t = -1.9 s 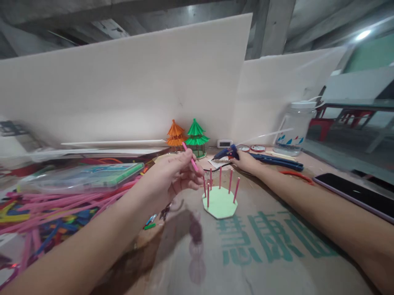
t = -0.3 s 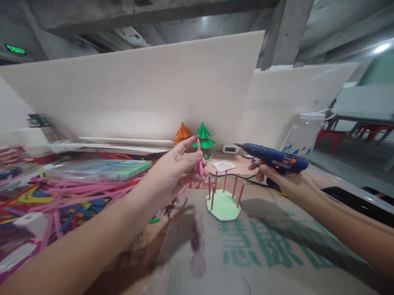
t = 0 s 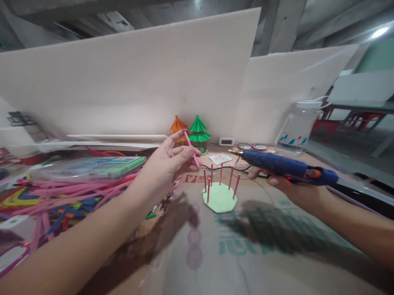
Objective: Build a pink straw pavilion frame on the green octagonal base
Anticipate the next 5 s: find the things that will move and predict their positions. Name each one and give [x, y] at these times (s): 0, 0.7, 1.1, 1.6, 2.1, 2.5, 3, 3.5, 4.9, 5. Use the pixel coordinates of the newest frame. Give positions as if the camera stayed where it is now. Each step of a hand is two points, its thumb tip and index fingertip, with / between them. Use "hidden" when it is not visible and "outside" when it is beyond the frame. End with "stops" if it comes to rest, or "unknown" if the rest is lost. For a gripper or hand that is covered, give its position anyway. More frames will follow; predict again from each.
blue hot glue gun: [284, 166] [274, 194] [271, 196] [271, 196] [272, 196] [273, 196] [269, 175] [231, 144] [229, 154] [229, 154]
short pink straw: [192, 150] [200, 158] [202, 161] [203, 163] [203, 163] [203, 164] [198, 158] [197, 152] [242, 192] [242, 192]
left hand: [200, 147]/[187, 132] [210, 157]/[198, 143] [213, 160]/[200, 145] [213, 160]/[201, 147] [208, 159]/[200, 147] [208, 160]/[201, 148] [208, 155]/[197, 144] [208, 155]/[205, 159] [202, 206]/[209, 175] [206, 212]/[215, 175]
right hand: [256, 176]/[254, 175] [243, 202]/[251, 195] [242, 206]/[252, 198] [241, 206]/[253, 198] [242, 203]/[253, 196] [242, 202]/[252, 195] [252, 187]/[253, 180] [229, 151]/[233, 151] [239, 172]/[244, 184] [241, 176]/[243, 187]

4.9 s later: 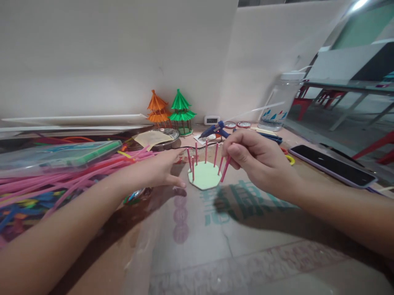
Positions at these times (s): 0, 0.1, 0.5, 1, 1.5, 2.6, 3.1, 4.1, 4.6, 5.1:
short pink straw: [226, 166] [226, 167] [226, 174] [215, 175] [213, 176] [213, 175] stops
left hand: [187, 185]/[194, 154] [192, 190]/[200, 154] [204, 190]/[204, 162] [206, 187]/[202, 166] stops
right hand: [223, 145]/[228, 159] [225, 150]/[227, 162] [225, 161]/[227, 170] [212, 164]/[216, 172] [208, 170]/[211, 174] [207, 169]/[212, 174] [206, 167]/[210, 173] [207, 169]/[219, 178] [211, 168]/[210, 165] [216, 185]/[221, 182]

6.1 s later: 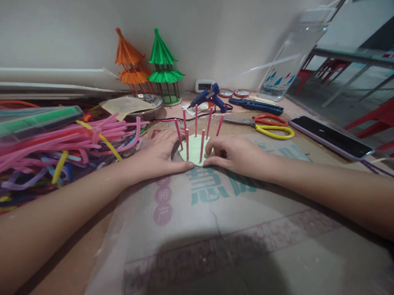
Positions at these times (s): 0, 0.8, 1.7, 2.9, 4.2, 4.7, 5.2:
left hand: [194, 165]/[191, 136] [195, 165]/[192, 137] [193, 160]/[188, 132] [178, 136]/[198, 124] [171, 128]/[169, 120] unknown
right hand: [203, 162]/[207, 158] [202, 161]/[207, 159] [219, 161]/[213, 162] [215, 160]/[210, 160] [216, 185]/[225, 185] stops

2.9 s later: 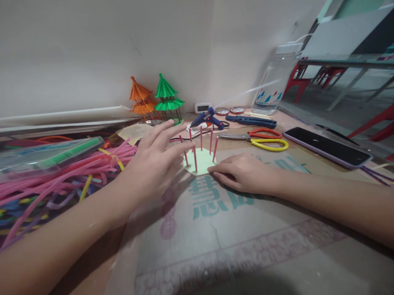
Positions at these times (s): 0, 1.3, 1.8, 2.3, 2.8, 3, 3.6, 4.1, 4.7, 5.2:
short pink straw: hidden hidden hidden [162, 107] [170, 117] [181, 127] [185, 128] [237, 103] [218, 129] [233, 100]
left hand: [179, 157]/[195, 146] [175, 147]/[173, 139] unknown
right hand: [214, 175]/[210, 175] [215, 199]/[224, 198] [213, 198]/[222, 197] [214, 197]/[223, 197] [203, 154]/[215, 160] [187, 131]/[190, 140] [186, 147]/[201, 159] [228, 116]/[231, 118] [213, 135]/[215, 139] [219, 118]/[216, 122]

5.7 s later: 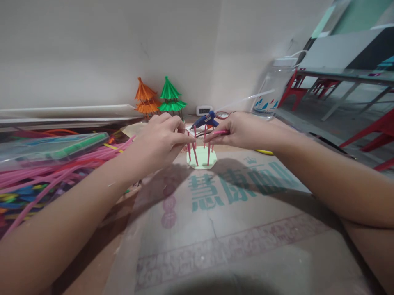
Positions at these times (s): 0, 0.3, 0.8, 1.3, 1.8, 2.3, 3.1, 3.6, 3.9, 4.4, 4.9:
short pink straw: [220, 133] [222, 132] [225, 125] [223, 127] [218, 104] [195, 128] [197, 133] [198, 134] [197, 134] [204, 138] [204, 129]
left hand: [188, 140]/[196, 143] [187, 141]/[194, 143] [188, 140]/[199, 139] [189, 143]/[196, 144] [191, 131]/[194, 125] [201, 132]/[195, 144] [200, 132]/[202, 134] [201, 132]/[206, 134] [202, 131]/[203, 132] [207, 138]/[211, 145] [192, 114]/[190, 122]
right hand: [207, 142]/[205, 144] [208, 144]/[206, 145] [213, 138]/[205, 140] [212, 142]/[207, 144] [211, 117]/[203, 126] [195, 147]/[201, 163] [197, 152]/[195, 159] [199, 153]/[197, 161] [197, 154]/[198, 159] [199, 156]/[197, 158] [199, 126]/[207, 144]

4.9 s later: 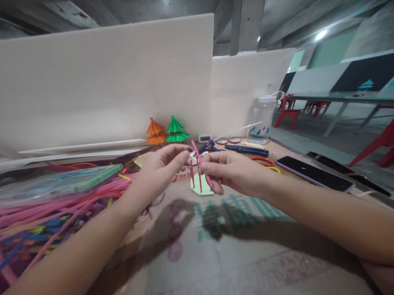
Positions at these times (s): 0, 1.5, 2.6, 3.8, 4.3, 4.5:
blue hot glue gun: [207, 147] [207, 147] [207, 147] [238, 145] [238, 158] [238, 158]
short pink straw: [202, 165] [209, 150] [172, 141] [176, 147] [179, 150] [179, 150]
left hand: [193, 152]/[192, 156] [206, 169]/[208, 178] [183, 141]/[183, 146] [183, 142]/[181, 151] [187, 142]/[184, 155] [186, 142]/[183, 155]
right hand: [198, 164]/[206, 175] [203, 160]/[207, 164] [216, 154]/[218, 145] [223, 157]/[228, 159] [223, 171]/[232, 166] unknown

